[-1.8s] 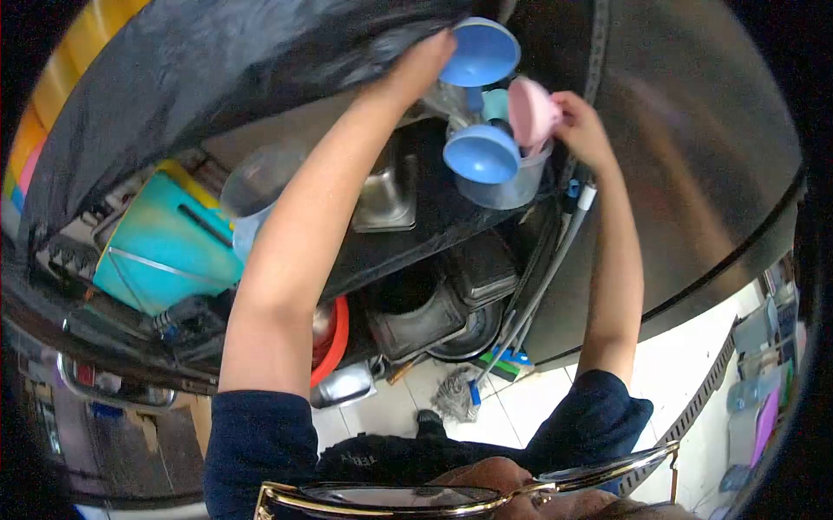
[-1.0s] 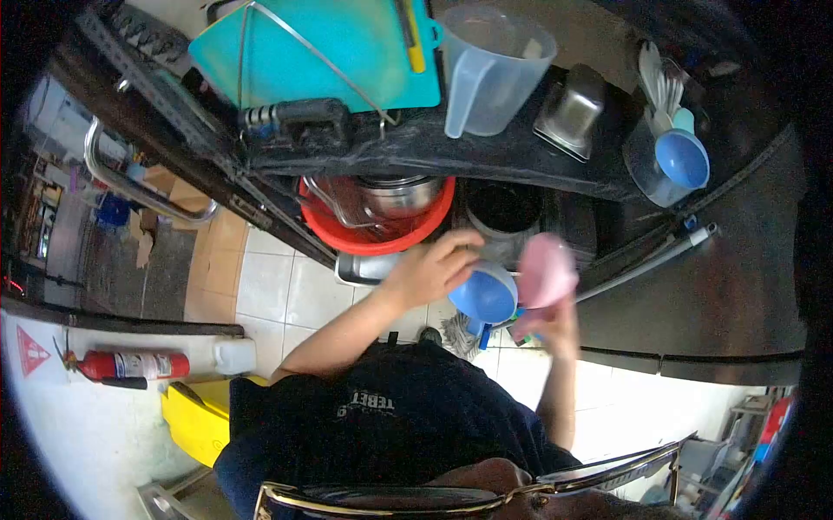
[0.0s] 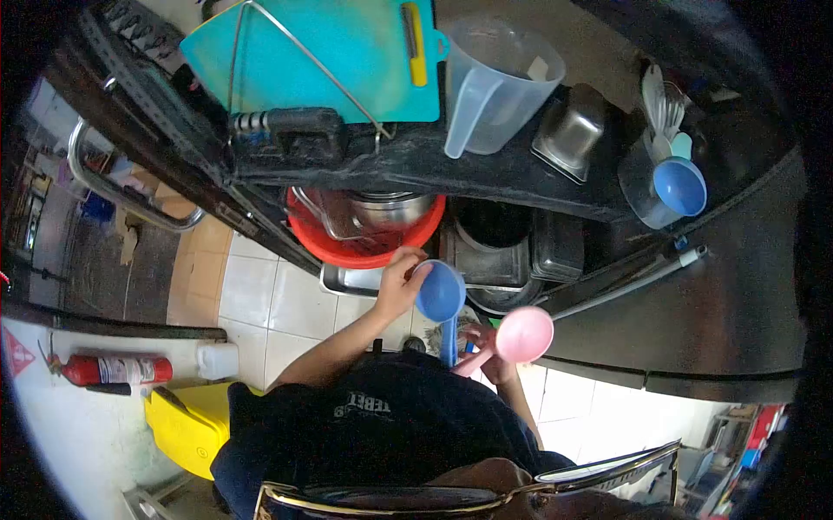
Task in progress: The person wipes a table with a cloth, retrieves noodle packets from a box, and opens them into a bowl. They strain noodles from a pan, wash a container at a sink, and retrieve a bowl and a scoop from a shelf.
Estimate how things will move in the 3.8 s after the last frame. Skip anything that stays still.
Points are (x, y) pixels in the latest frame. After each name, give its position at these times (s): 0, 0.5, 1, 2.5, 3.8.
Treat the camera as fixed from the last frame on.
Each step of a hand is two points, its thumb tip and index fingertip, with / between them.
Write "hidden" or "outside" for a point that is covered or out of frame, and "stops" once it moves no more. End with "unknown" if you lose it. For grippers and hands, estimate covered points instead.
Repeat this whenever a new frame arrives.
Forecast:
pink plastic scoop: (523, 334) (487, 322) (515, 288) (469, 214) (507, 224)
large blue plastic scoop: (439, 292) (493, 271) (520, 255) hidden hidden
steel mixing bowl: (392, 213) (392, 213) (392, 213) (382, 226) (343, 268)
stack of steel bowls: (389, 198) (389, 198) (389, 198) (407, 206) (426, 210)
left hand: (429, 264)/(425, 261) (380, 197)/(354, 185) (367, 192)/(350, 177) (348, 204)/(345, 200) (291, 287)/(284, 278)
right hand: (493, 335)/(477, 325) (476, 335)/(485, 307) (508, 291)/(507, 287) (452, 177)/(456, 163) (458, 196)/(461, 188)

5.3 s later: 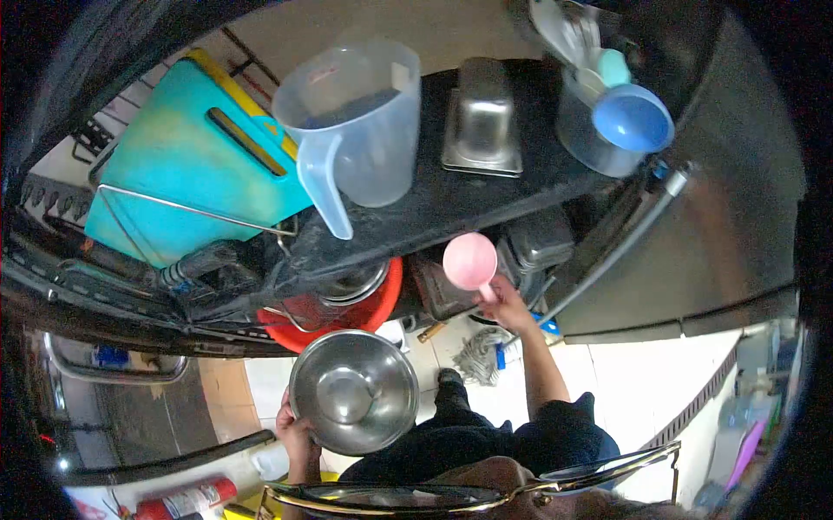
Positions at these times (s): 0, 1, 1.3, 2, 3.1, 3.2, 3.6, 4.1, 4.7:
pink plastic scoop: (470, 261) hidden outside hidden hidden hidden (785, 347) (789, 268) (796, 258)
steel mixing bowl: (353, 391) hidden hidden hidden (769, 363) (767, 362) (784, 335) (785, 254) (790, 213)
left hand: (310, 419)/(302, 415) outside outside (539, 472)/(535, 466) (693, 332)/(687, 330) (708, 315)/(703, 312) (769, 289)/(766, 286) (779, 253)/(775, 254) (789, 212)/(786, 207)
right hand: (483, 299)/(483, 278) outside unknown

